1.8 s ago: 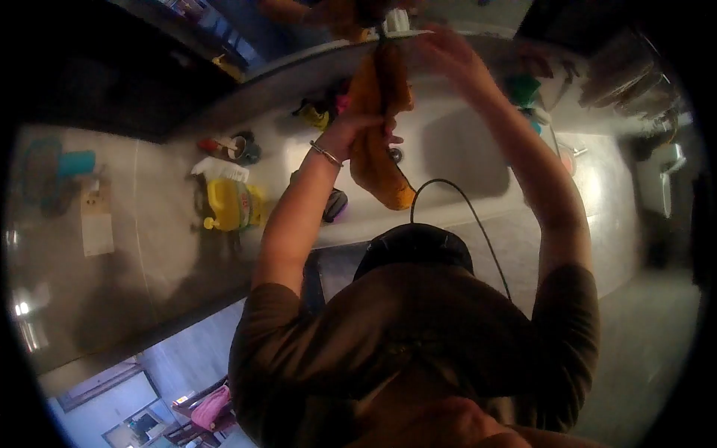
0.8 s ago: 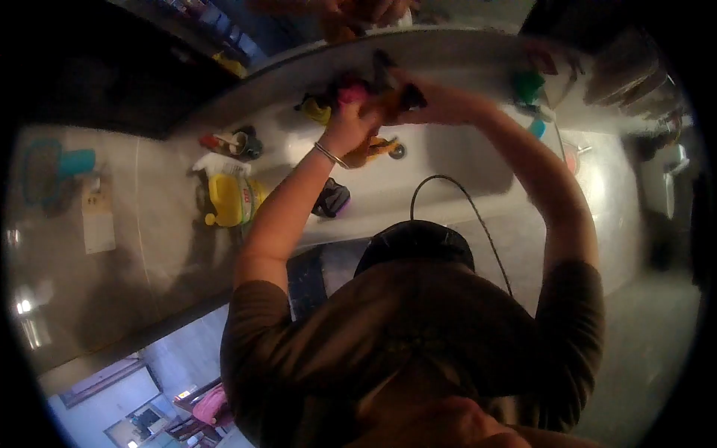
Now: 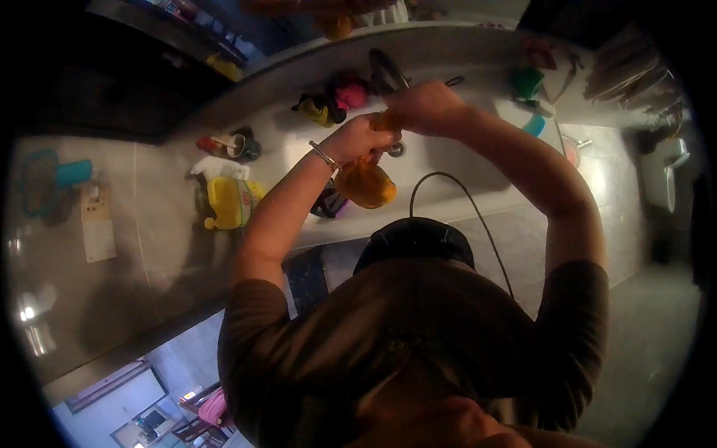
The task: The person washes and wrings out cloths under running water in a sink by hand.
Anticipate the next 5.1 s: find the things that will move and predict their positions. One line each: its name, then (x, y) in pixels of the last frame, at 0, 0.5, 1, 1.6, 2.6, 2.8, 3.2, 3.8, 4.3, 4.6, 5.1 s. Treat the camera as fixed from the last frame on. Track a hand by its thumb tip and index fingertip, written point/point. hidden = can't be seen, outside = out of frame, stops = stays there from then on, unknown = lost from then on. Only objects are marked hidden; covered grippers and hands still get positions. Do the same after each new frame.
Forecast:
orange and dark gray cloth: (374, 151) (393, 119) (369, 164) (369, 164) (390, 127) (377, 142) (372, 168) (372, 168) (372, 129) (380, 122) (384, 116)
left hand: (396, 133)/(397, 137) (396, 127)/(390, 119) (360, 106)/(380, 121) (384, 130)/(395, 138) (391, 125)/(392, 114) (390, 136)/(392, 121) (363, 113)/(370, 116) (356, 156)/(390, 159) (375, 149)/(369, 143) (368, 134)/(367, 111) (377, 115)/(382, 101)
right hand: (400, 120)/(400, 111) (407, 136)/(414, 134) (390, 127)/(352, 113) (386, 117)/(386, 109) (400, 141)/(402, 143) (394, 141)/(395, 136) (395, 131)/(359, 121) (382, 112)/(344, 115) (400, 116)/(391, 106) (401, 148)/(397, 147) (395, 147)/(393, 149)

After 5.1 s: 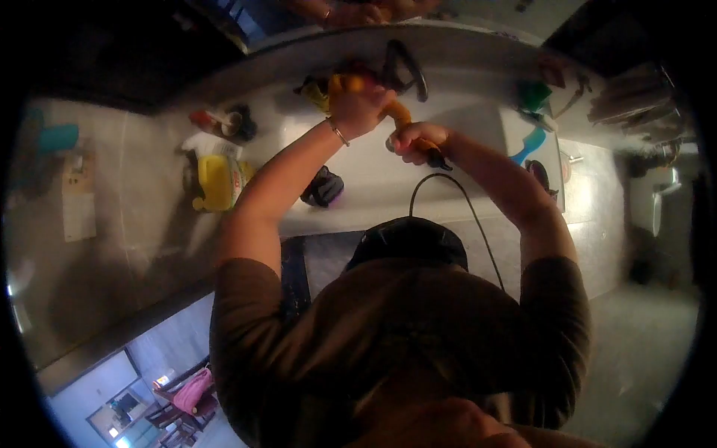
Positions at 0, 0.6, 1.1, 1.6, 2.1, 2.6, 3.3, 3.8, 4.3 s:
orange and dark gray cloth: (397, 112) (357, 113) (379, 141) (373, 129) (389, 96) (391, 101) (357, 112) (341, 113) (365, 155)
left hand: (388, 110)/(395, 96) (365, 111)/(378, 115) (372, 120)/(395, 148) (383, 152)/(383, 152) (372, 103)/(377, 86) (378, 94)/(383, 83) (361, 102)/(383, 100) (350, 112)/(369, 127) (357, 143)/(390, 166)
right hand: (405, 145)/(402, 146) (399, 125)/(368, 102) (391, 111)/(356, 110) (386, 96)/(382, 86) (386, 111)/(390, 104) (380, 111)/(384, 113) (419, 112)/(382, 115) (387, 135)/(348, 145) (380, 126)/(338, 129)

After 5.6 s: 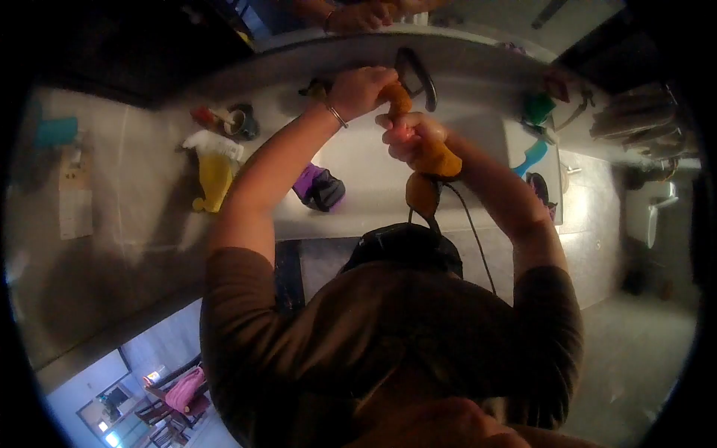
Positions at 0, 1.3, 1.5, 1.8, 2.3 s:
orange and dark gray cloth: (403, 118) (371, 134) (378, 132) (383, 140) (369, 115)
left hand: (388, 92)/(395, 78) (356, 115)/(387, 140) (360, 120)/(393, 150) (362, 121)/(398, 157) (384, 124)/(376, 131)
right hand: (396, 130)/(392, 128) (389, 147)/(367, 100) (385, 164)/(364, 96) (383, 142)/(360, 106) (380, 105)/(371, 89)

